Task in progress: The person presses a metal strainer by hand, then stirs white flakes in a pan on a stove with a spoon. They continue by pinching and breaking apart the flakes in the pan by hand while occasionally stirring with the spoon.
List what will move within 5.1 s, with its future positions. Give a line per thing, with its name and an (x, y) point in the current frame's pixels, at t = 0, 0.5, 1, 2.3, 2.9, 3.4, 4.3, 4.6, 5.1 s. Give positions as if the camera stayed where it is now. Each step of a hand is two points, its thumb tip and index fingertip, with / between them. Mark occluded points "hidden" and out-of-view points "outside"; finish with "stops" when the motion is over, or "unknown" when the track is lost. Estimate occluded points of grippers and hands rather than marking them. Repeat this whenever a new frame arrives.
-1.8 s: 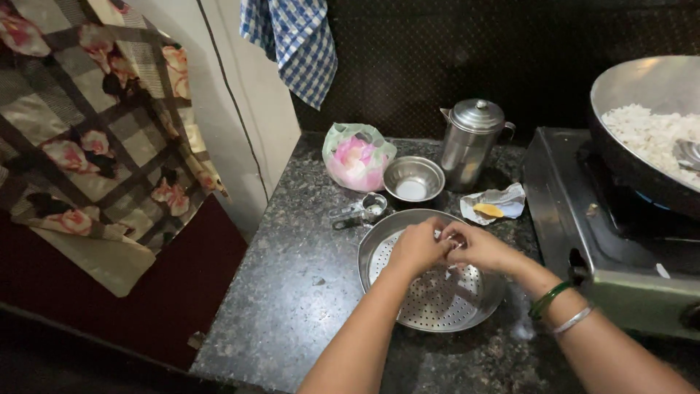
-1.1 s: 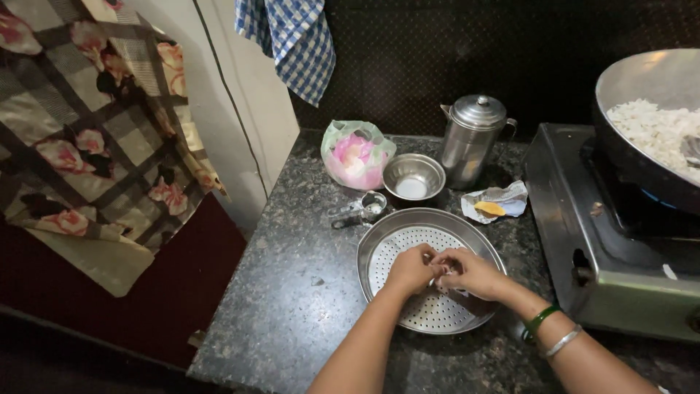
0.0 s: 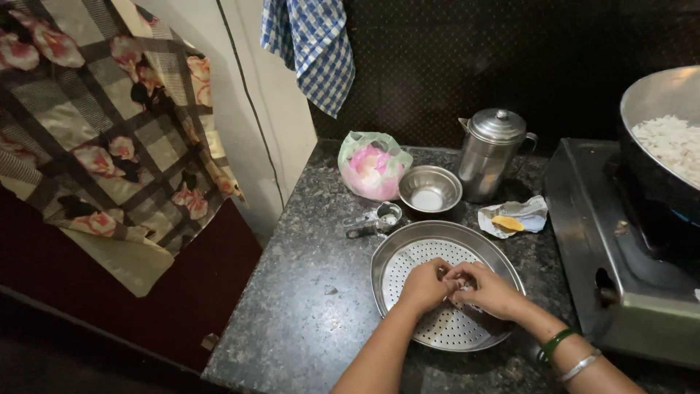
steel serving spoon: outside outside outside outside (687, 189) outside outside (693, 146) outside
left hand: (458, 285)/(449, 275) (459, 286)/(449, 274) (456, 285)/(448, 273) (630, 189)/(625, 170) outside outside outside outside outside
right hand: (456, 301)/(449, 279) (456, 301)/(450, 281) (454, 301)/(449, 280) (627, 223)/(616, 178) outside outside outside outside outside

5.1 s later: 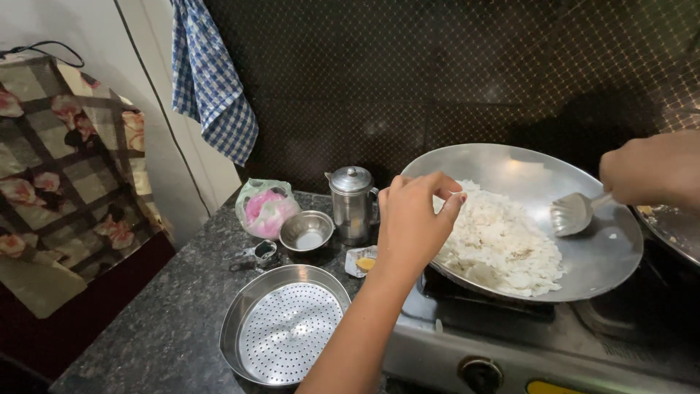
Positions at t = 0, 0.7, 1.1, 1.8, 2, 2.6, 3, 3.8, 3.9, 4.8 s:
steel serving spoon: (588, 206) (529, 185) (544, 191) (528, 210) (549, 206) (558, 245) (510, 222) (508, 262) (523, 267) (534, 214)
right hand: (629, 190)/(624, 197) (530, 192)/(519, 188) (580, 184)/(561, 183) (545, 209)/(554, 222) (578, 203)/(575, 193) (570, 250)/(563, 242) (531, 230)/(531, 243) (538, 260)/(542, 266) (553, 265)/(539, 272) (563, 206)/(548, 197)

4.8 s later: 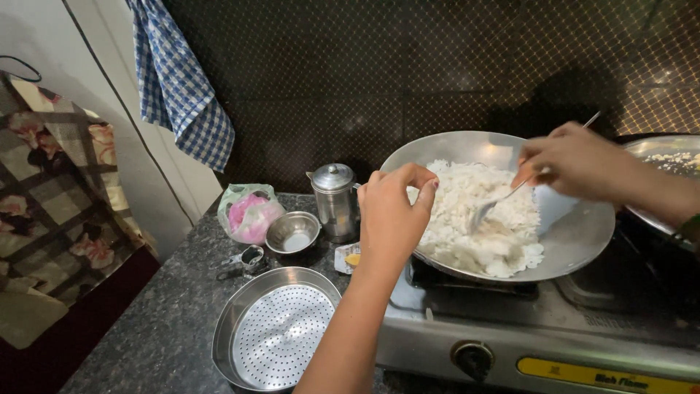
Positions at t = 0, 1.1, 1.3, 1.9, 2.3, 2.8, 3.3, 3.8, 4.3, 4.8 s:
steel serving spoon: (507, 195) (442, 180) (473, 201) (489, 154) (469, 190) (510, 148) (533, 195) (499, 176) (474, 215) (517, 225)
left hand: (432, 185)/(430, 185) (406, 182)/(406, 179) (406, 181)/(406, 179) (409, 184)/(409, 180) (410, 183)/(410, 180) (419, 182)/(419, 179) (420, 181)/(420, 178) (419, 182)/(419, 179) (417, 179)/(415, 177) (422, 181)/(421, 178)
right hand: (535, 185)/(520, 177) (457, 173)/(441, 178) (483, 178)/(474, 180) (506, 149)/(500, 148) (482, 185)/(469, 184) (549, 143)/(536, 137) (533, 201)/(536, 198) (525, 174)/(527, 189) (497, 211)/(487, 220) (549, 216)/(537, 206)

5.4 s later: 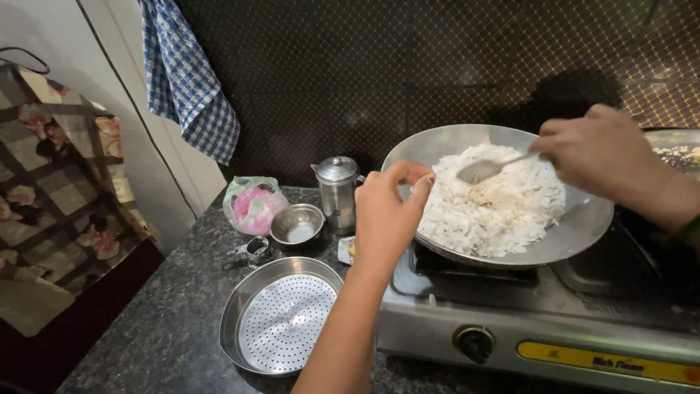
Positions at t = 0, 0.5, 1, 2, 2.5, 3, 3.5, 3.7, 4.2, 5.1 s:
steel serving spoon: (505, 164) (545, 168) (506, 221) (515, 131) (512, 206) (498, 174) (508, 239) (534, 205) (538, 143) (489, 183)
left hand: (428, 181)/(427, 179) (424, 182)/(423, 179) (424, 184)/(423, 181) (430, 180)/(429, 180) (424, 183)/(423, 182) (424, 184)/(423, 181) (425, 184)/(425, 182) (428, 183)/(427, 182) (429, 182)/(428, 181) (409, 181)/(407, 179)
right hand: (546, 159)/(537, 155) (583, 183)/(559, 169) (515, 216)/(518, 225) (553, 134)/(535, 125) (512, 215)/(522, 222) (514, 175)/(521, 193) (537, 229)/(529, 231) (555, 200)/(548, 201) (582, 156)/(564, 143) (505, 169)/(492, 172)

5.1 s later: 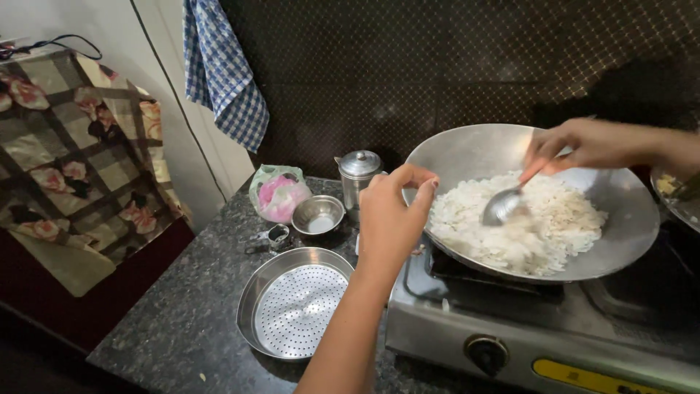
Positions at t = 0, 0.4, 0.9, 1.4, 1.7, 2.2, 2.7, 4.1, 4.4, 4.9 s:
steel serving spoon: (520, 189) (538, 144) (530, 167) (569, 173) (550, 200) (491, 179) (517, 241) (558, 215) (561, 182) (533, 239)
right hand: (540, 176)/(524, 178) (571, 138)/(556, 137) (555, 161)/(544, 158) (607, 169)/(585, 166) (536, 218)/(551, 223) (513, 184)/(510, 189) (551, 234)/(529, 233) (575, 219)/(568, 213) (603, 182)/(595, 176) (545, 242)/(550, 242)

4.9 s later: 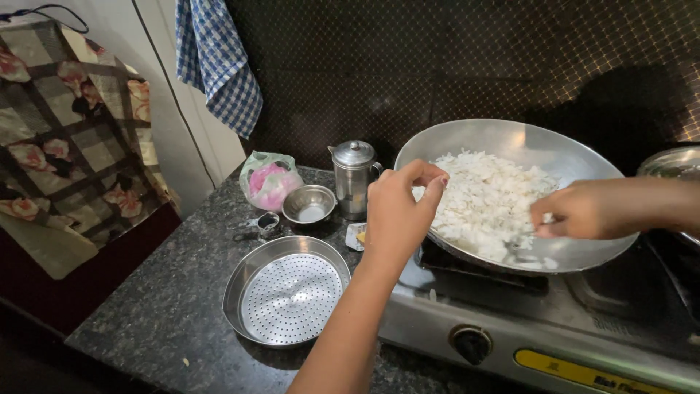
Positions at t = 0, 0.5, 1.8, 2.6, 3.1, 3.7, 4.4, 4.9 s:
steel serving spoon: (529, 233) (523, 174) (482, 195) (577, 193) (518, 197) (544, 143) (553, 160) (552, 190)
left hand: (441, 181)/(439, 180) (438, 180)/(438, 178) (422, 180)/(421, 179) (442, 183)/(440, 180) (451, 182)/(448, 181) (486, 225)/(491, 187) (479, 190)/(502, 185) (495, 186)/(500, 179)
right hand: (542, 236)/(546, 237) (546, 176)/(546, 189) (507, 177)/(498, 179) (572, 203)/(553, 202) (538, 200)/(541, 209) (576, 146)/(568, 149) (560, 195)/(557, 157) (562, 206)/(549, 165)

